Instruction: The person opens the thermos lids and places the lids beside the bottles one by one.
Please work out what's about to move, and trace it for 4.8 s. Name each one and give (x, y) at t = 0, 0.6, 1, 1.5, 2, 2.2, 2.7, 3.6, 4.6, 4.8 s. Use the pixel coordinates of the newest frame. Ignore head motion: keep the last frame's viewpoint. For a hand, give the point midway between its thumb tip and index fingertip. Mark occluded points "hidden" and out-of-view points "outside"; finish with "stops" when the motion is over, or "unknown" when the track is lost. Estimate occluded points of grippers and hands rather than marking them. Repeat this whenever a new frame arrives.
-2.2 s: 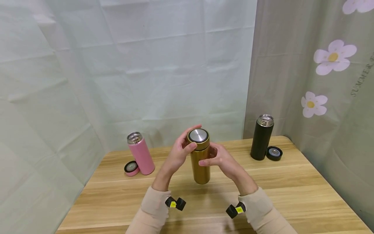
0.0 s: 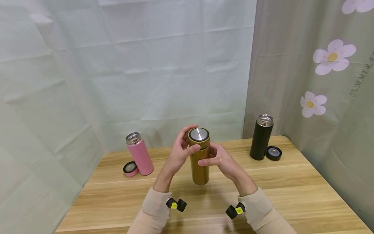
gold thermos bottle: (200, 164) (200, 164) (199, 164) (200, 163) (202, 159) (203, 158) (204, 156) (203, 145) (204, 146) (212, 150)
gold thermos lid: (199, 137) (199, 137) (198, 137) (198, 136) (197, 134) (197, 134) (196, 133) (194, 133) (194, 135) (191, 135)
left hand: (192, 135) (192, 135) (192, 135) (192, 133) (191, 131) (191, 130) (191, 130) (189, 132) (188, 132) (183, 132)
right hand: (191, 153) (191, 153) (191, 153) (190, 153) (190, 149) (191, 149) (192, 146) (194, 146) (197, 147) (197, 148)

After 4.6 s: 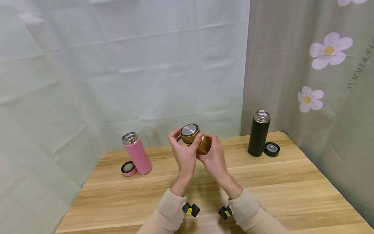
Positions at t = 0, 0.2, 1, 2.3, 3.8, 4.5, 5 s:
gold thermos bottle: (200, 144) (209, 148) (206, 149) (201, 151) (167, 163) (132, 173) (126, 172)
gold thermos lid: (190, 133) (187, 134) (182, 130) (173, 147) (128, 174) (115, 182) (114, 184)
left hand: (184, 131) (179, 130) (176, 127) (170, 143) (128, 174) (113, 183) (112, 184)
right hand: (194, 145) (194, 146) (196, 144) (191, 144) (155, 156) (119, 167) (116, 167)

